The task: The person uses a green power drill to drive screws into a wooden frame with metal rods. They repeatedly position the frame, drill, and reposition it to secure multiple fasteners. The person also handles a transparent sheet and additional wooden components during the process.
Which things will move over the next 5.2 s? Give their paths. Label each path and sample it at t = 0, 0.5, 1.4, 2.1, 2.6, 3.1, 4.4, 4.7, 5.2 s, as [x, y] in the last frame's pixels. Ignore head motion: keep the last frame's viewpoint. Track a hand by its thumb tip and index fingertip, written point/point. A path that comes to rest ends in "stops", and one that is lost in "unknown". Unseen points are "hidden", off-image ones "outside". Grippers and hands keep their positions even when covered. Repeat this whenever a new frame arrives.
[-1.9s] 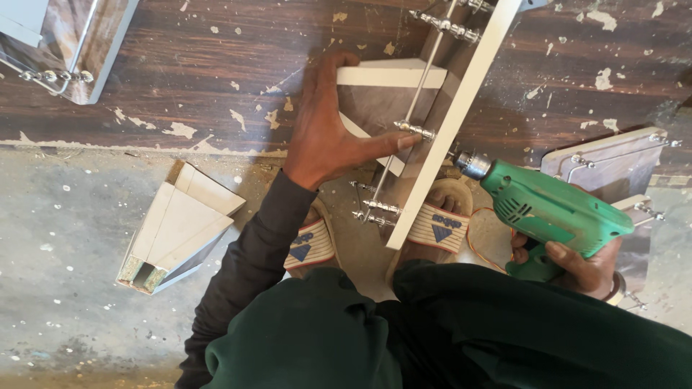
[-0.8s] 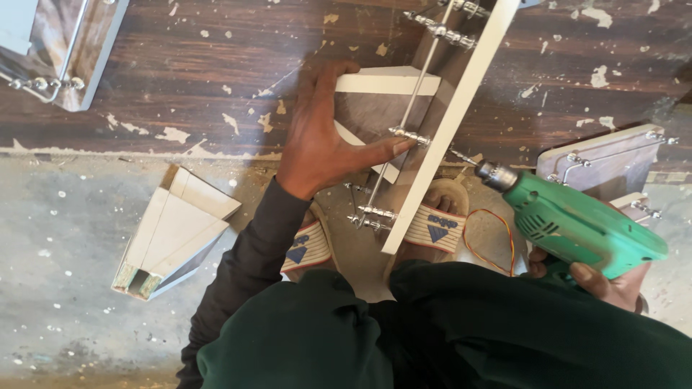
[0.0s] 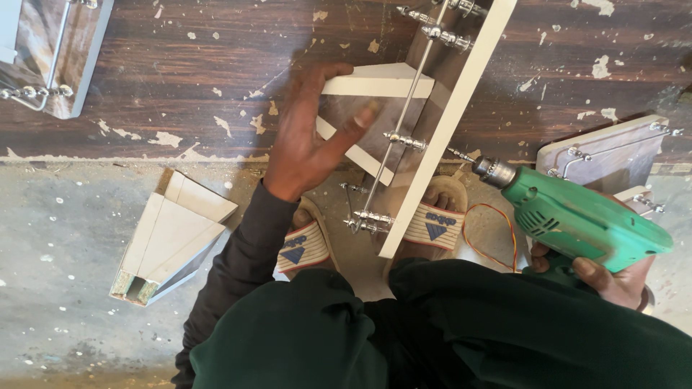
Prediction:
green power drill: [578, 223] [581, 218] [574, 229] [581, 223] [578, 221] [577, 208] [578, 205] [573, 201] [573, 171]
wooden shelf frame with metal rods and bracket: [411, 121] [411, 120] [412, 120] [413, 119] [411, 118] [420, 114] [427, 120] [422, 122] [404, 105]
left hand: [378, 122]/[345, 70] [384, 104]/[335, 25] [391, 109]/[338, 55] [392, 112]/[342, 57] [389, 107]/[333, 50] [396, 101]/[346, 36] [400, 77]/[361, 68] [399, 78]/[350, 48] [370, 61]/[343, 44]
right hand: [575, 260]/[581, 206] [591, 252]/[590, 200] [566, 245]/[598, 193] [580, 238]/[611, 186] [581, 236]/[609, 186] [578, 222]/[604, 172] [556, 234]/[582, 168] [550, 232]/[572, 165] [545, 202]/[565, 141]

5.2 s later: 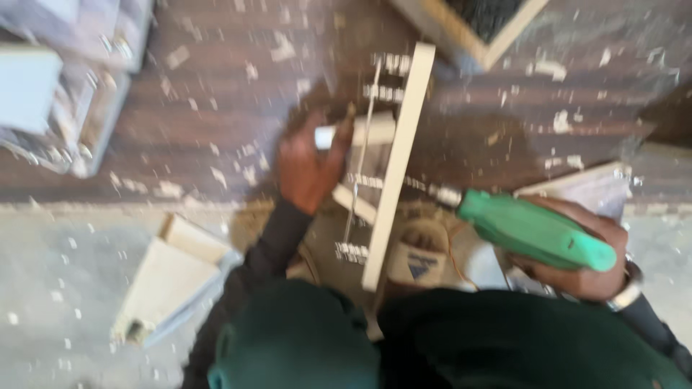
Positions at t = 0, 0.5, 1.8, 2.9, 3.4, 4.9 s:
green power drill: [530, 230] [483, 185] [451, 230] stops
wooden shelf frame with metal rods and bracket: [381, 162] [343, 154] [362, 155] [368, 180] [361, 181] [370, 148]
left hand: [348, 127]/[325, 110] [271, 117]/[270, 120] [328, 160]/[268, 115] [334, 200]/[275, 153] [333, 200]/[261, 146] [316, 201]/[276, 134]
right hand: [511, 255]/[524, 200] [490, 187]/[479, 158] [394, 201]/[392, 181] [394, 223]/[395, 198] [388, 230]/[390, 202] [398, 213]/[426, 170]

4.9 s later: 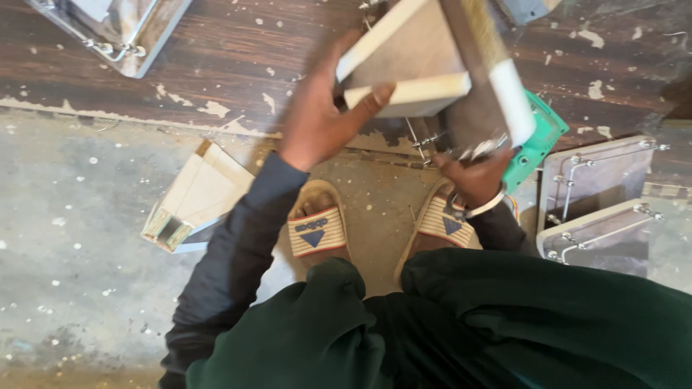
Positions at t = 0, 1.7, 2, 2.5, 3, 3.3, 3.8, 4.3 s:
wooden shelf frame with metal rods and bracket: [438, 70] [377, 113] [379, 112] [386, 112] [386, 109] [385, 107] [386, 105] [380, 108]
left hand: [390, 103]/[361, 32] [344, 107]/[323, 91] [347, 106]/[324, 91] [350, 105]/[324, 88] [351, 102]/[323, 87] [350, 101]/[324, 87] [351, 99]/[324, 86] [347, 102]/[306, 76]

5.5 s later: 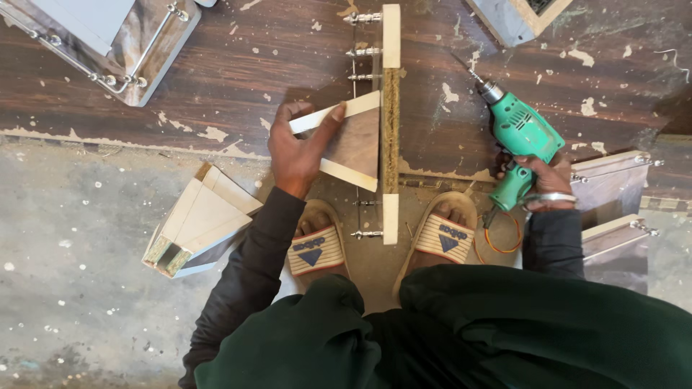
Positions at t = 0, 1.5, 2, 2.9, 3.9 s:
green power drill: [522, 135] [546, 168] [548, 158] [538, 158] [533, 155]
black screw: [457, 59] [408, 144] [413, 145] hidden hidden
left hand: [340, 114]/[308, 110] [358, 100]/[320, 99] [349, 97]/[321, 104] [352, 96]/[319, 101] [357, 101]/[322, 101]
right hand: [518, 154]/[520, 138] [555, 206]/[547, 146] [555, 197]/[546, 143] [540, 204]/[553, 143] [536, 202]/[549, 143]

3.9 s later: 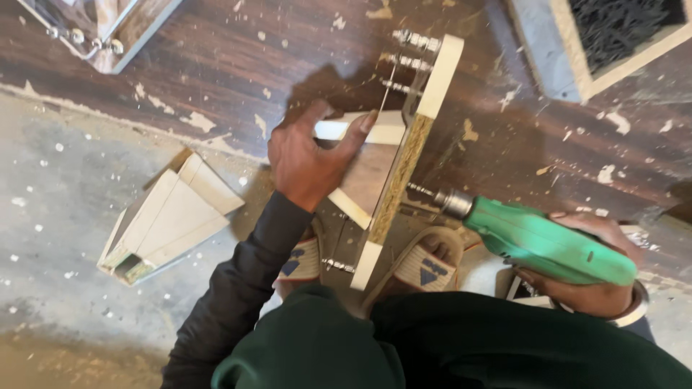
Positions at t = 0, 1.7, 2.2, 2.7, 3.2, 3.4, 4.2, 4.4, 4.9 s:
green power drill: [544, 242] [517, 206] stops
wooden shelf frame with metal rods and bracket: [389, 162] [359, 161] [382, 160] [390, 158] [379, 152] [382, 154] [388, 156] stops
left hand: [369, 125]/[331, 109] [309, 200]/[291, 105] [321, 202]/[318, 118] [330, 191]/[326, 109] [328, 182]/[318, 102] [329, 182]/[320, 104] [335, 188]/[326, 106] stops

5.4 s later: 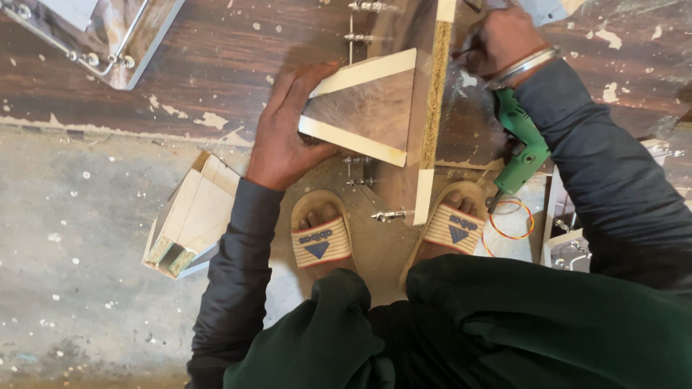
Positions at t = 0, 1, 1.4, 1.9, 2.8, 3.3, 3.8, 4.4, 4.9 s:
green power drill: [520, 132] [520, 132] [520, 132] [520, 132] [528, 115] [536, 102] [537, 155] [528, 146] [514, 133]
wooden shelf frame with metal rods and bracket: [398, 106] [390, 102] [443, 128] [408, 126] [360, 113] [352, 114] [355, 118] [346, 123] [344, 124]
black screw: hidden [460, 41] hidden hidden [470, 20] [463, 23] [440, 64] [416, 108] [415, 120]
left hand: [349, 146]/[331, 67] [344, 140]/[326, 65] [341, 111]/[311, 58] [348, 110]/[323, 95] [315, 97]/[298, 89] [310, 86]/[300, 84] [317, 84]/[301, 76] [315, 82]/[301, 83] [308, 84]/[299, 91]
right hand: [459, 55]/[467, 40] [410, 154]/[405, 119] [453, 192]/[447, 154] [405, 163]/[411, 117] [513, 133]/[535, 123] [533, 116]/[547, 102] [547, 177]/[544, 152] [535, 166]/[545, 146] [511, 88]/[537, 69]

